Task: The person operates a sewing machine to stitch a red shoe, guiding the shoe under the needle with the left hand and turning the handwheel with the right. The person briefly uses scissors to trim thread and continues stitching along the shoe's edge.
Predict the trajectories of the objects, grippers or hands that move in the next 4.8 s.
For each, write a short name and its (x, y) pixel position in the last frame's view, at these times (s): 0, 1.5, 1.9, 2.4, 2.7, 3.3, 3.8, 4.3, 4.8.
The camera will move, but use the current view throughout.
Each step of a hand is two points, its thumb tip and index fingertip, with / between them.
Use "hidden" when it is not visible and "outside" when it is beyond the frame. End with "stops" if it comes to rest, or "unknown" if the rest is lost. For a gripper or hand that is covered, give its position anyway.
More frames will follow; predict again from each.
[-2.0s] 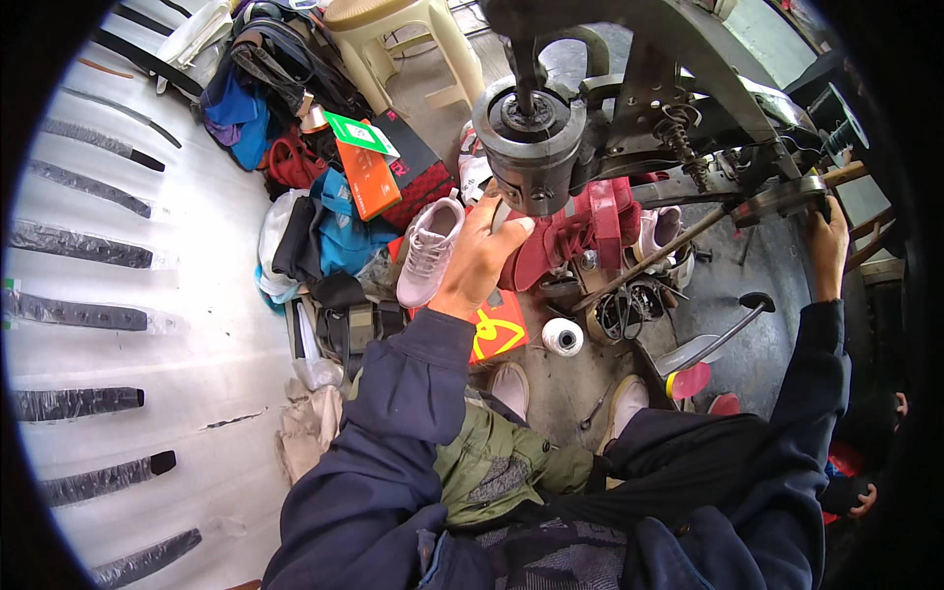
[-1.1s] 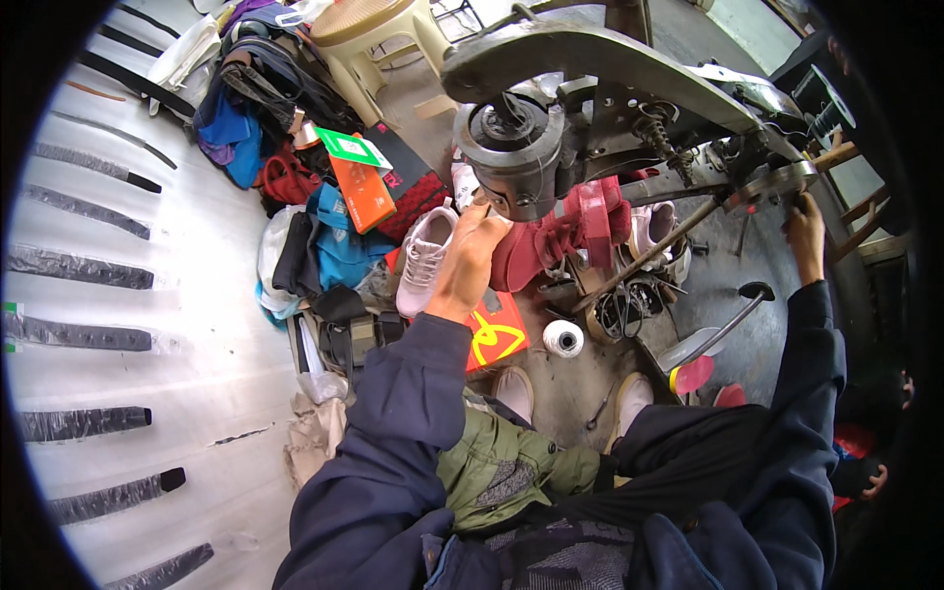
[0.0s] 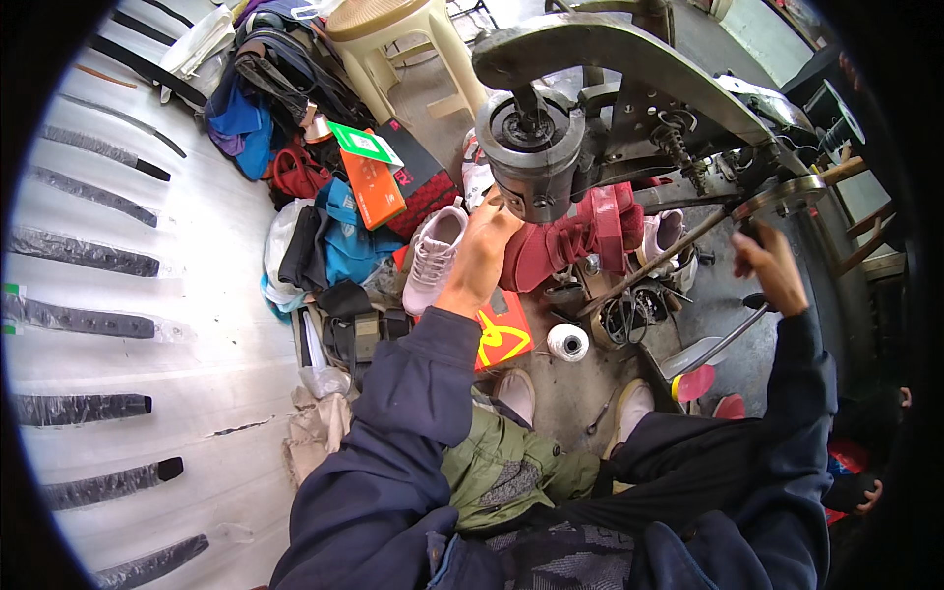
left hand: (516, 212)/(536, 189) (526, 249)/(502, 189) (507, 226)/(523, 189) (557, 257)/(530, 216) (549, 252)/(531, 187) (557, 252)/(533, 185) (583, 260)/(536, 186) (558, 244)/(538, 184) (555, 245)/(529, 185)
right hand: (742, 232)/(746, 241) (813, 200)/(811, 200) (736, 243)/(738, 236) (776, 215)/(775, 205) (790, 223)/(788, 216) (814, 205)/(812, 206) (738, 234)/(743, 242) (812, 205)/(812, 211) (822, 196)/(821, 201)

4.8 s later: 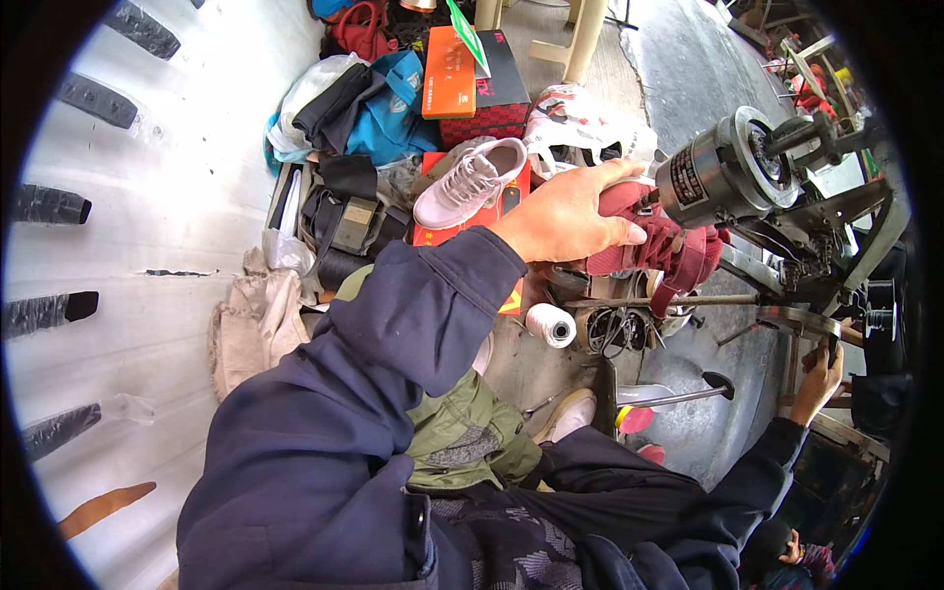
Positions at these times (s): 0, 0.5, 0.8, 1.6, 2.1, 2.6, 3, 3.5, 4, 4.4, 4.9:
left hand: (638, 239)/(634, 171) (636, 240)/(635, 171) (637, 243)/(633, 169) (639, 247)/(633, 160) (658, 256)/(671, 156) (632, 247)/(628, 176) (630, 253)/(631, 169) (641, 230)/(646, 189) (628, 196)/(646, 197) (629, 202)/(638, 171) (621, 193)/(637, 184)
right hand: (826, 341)/(822, 343) (793, 328)/(787, 334) (807, 341)/(805, 343) (826, 335)/(816, 349) (752, 324)/(749, 330) (753, 323)/(750, 331) (813, 346)/(814, 338) (750, 322)/(748, 333) (818, 337)/(818, 336) (756, 330)/(756, 336) (802, 338)/(800, 340)

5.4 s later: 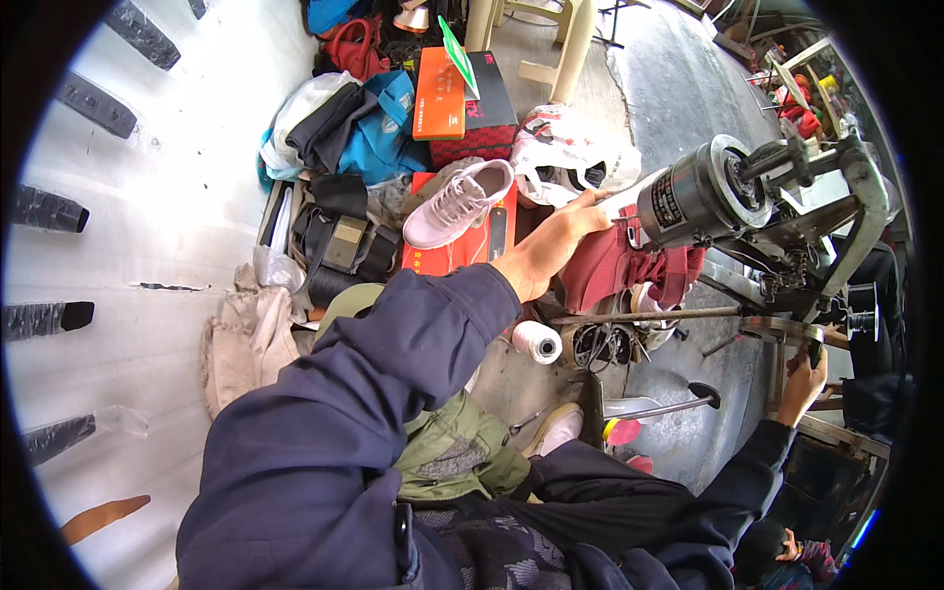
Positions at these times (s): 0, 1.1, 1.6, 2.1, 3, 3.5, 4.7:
metal handwheel with crank handle: (782, 329) (781, 330) (782, 330) (782, 331) (806, 337) stops
left hand: (612, 215)/(624, 197) (612, 223)/(623, 198) (614, 221)/(625, 198) (611, 228)/(615, 194) (596, 220)/(613, 208) (590, 209)/(608, 214) (593, 218)/(607, 204)
right hand: (806, 346)/(804, 345) (782, 339)/(777, 345) (731, 337)/(730, 346) (795, 351)/(796, 345) (768, 336)/(748, 323) (797, 277)/(755, 259) (771, 270)/(759, 258)

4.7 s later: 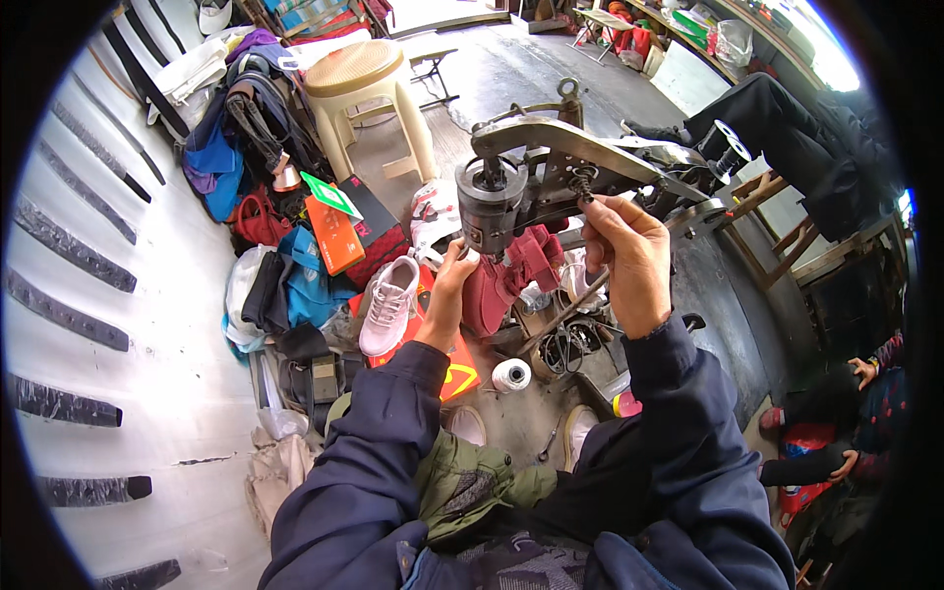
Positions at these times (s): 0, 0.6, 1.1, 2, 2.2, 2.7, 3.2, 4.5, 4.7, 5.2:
right hand: (594, 204)/(583, 203) (606, 214)/(593, 216) (587, 224)/(576, 232) (572, 200)/(569, 213) (583, 200)/(578, 206) (624, 196)/(613, 198) (591, 189)/(588, 194) (632, 226)/(618, 215) (649, 226)/(627, 230) (628, 284)/(624, 292)

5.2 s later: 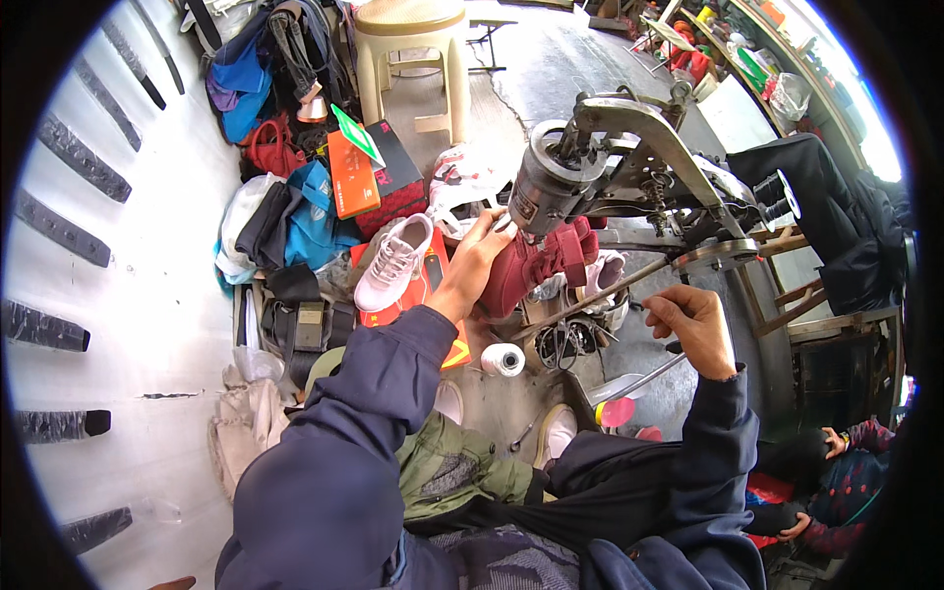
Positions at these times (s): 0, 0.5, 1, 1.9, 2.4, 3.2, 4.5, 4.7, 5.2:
spring-loaded thread tension knob: (659, 218) (663, 219) (659, 198) (653, 192) (652, 191) (676, 219) stops
right hand: (655, 299)/(647, 305) (685, 216)/(641, 227) (678, 202)/(651, 206) (676, 198)/(646, 210) (674, 202)/(644, 208) (695, 291)/(700, 300) (722, 277)/(721, 282) (679, 283)/(678, 293) (731, 276)/(730, 277)

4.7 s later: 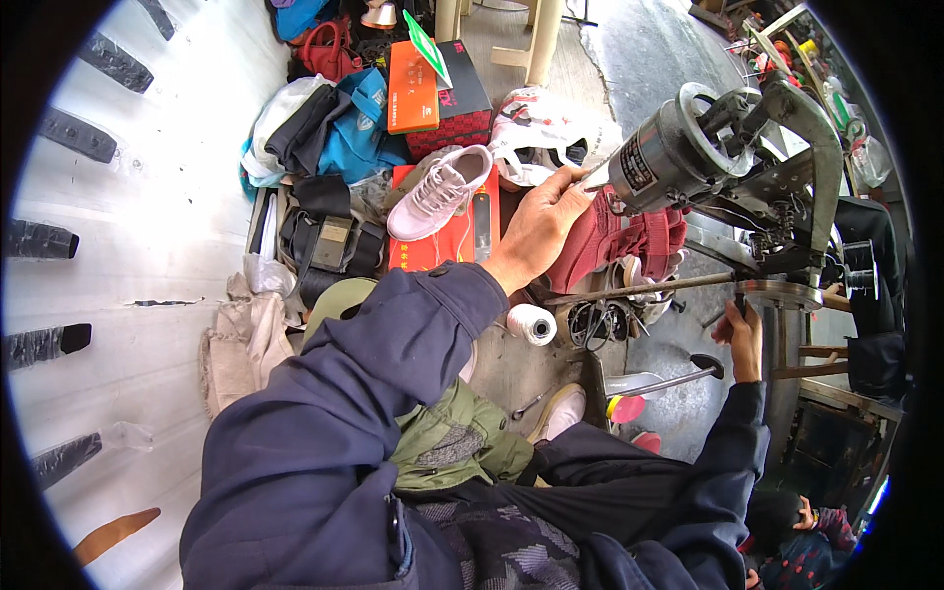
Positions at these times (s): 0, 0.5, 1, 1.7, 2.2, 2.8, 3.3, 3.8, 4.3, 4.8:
left hand: (589, 187)/(599, 184) (590, 186)/(603, 181) (586, 190)/(600, 181) (588, 194)/(598, 182) (589, 196)/(597, 182) (598, 208)/(606, 171) (600, 196)/(613, 178) (573, 133)/(587, 152) (565, 193)/(571, 183) (571, 177)/(588, 183)
right hand: (731, 301)/(727, 311) (777, 312)/(775, 313) (806, 308)/(802, 311) (802, 307)/(800, 310) (787, 301)/(782, 308) (728, 303)/(727, 312) (729, 300)/(730, 311) (732, 300)/(731, 310) (729, 301)/(727, 309) (723, 302)/(723, 309)

